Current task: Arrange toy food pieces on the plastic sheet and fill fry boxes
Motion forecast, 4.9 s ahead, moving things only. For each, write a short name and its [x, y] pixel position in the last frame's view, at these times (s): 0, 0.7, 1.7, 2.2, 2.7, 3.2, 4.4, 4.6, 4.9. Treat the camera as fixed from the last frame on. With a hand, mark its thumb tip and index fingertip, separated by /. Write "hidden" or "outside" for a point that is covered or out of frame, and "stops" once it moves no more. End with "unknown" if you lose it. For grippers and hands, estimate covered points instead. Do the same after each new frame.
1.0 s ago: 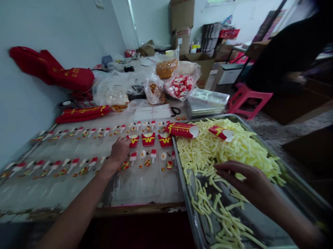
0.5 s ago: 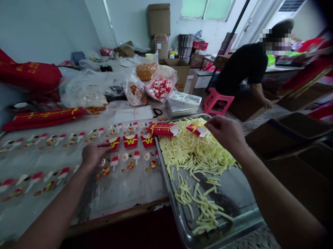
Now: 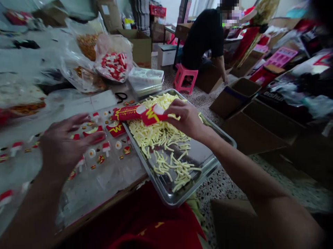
red fry box with yellow W: [153, 115] [143, 146] [170, 155] [176, 141] [157, 138] [161, 143] [183, 153] [178, 162] [175, 171]
small bunch of yellow toy fries: hidden [185, 147] [186, 151] [173, 146] [156, 140] [160, 145] [183, 154] [179, 155] [171, 156]
left hand: [104, 136]/[85, 115] [154, 153]/[138, 134] [172, 164]/[173, 145] [179, 146]/[178, 130] [165, 145]/[157, 124] [168, 151]/[161, 130] [181, 160]/[183, 143] [180, 168]/[184, 147] [176, 173]/[180, 150]
right hand: [162, 118]/[163, 117] [189, 148]/[185, 147] [190, 153]/[189, 154] [182, 146]/[179, 148] [188, 169]/[179, 167] [212, 143]/[205, 137] [191, 152]/[190, 154] [185, 163]/[180, 167] [180, 166]/[178, 167]

